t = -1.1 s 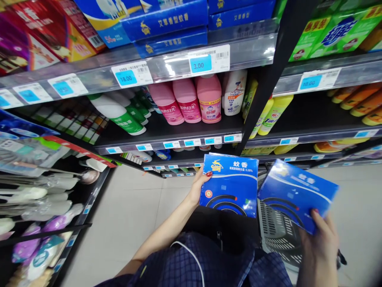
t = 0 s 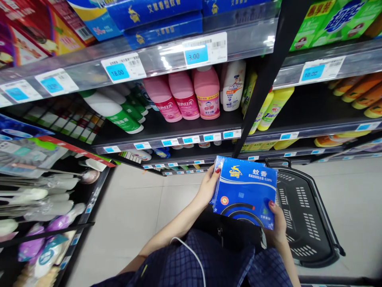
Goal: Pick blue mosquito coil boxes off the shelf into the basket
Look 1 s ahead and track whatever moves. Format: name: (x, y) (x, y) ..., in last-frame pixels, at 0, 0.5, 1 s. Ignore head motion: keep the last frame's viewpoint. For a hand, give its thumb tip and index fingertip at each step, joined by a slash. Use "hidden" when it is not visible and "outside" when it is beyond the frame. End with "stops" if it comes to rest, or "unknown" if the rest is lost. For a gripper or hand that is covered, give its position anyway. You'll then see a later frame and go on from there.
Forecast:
blue mosquito coil box: hidden (228, 183) (237, 194)
blue mosquito coil box with orange sticker: (245, 192) (299, 199) hidden
left hand: (220, 167)/(223, 166) (213, 165)/(215, 165) (225, 172)/(223, 169)
right hand: (266, 198)/(259, 191) (317, 212)/(310, 204) (265, 198)/(259, 188)

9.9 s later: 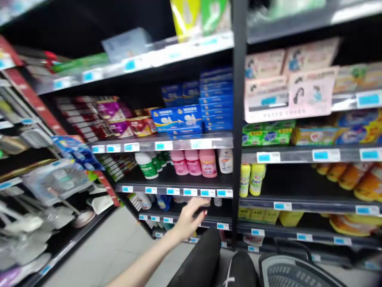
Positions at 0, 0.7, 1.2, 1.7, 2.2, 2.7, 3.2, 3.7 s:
blue mosquito coil box with orange sticker: (185, 131) (185, 131) (185, 125) (178, 159) outside outside outside hidden
blue mosquito coil box: (186, 137) (186, 137) (186, 133) (182, 124) (214, 205) (242, 278) outside outside

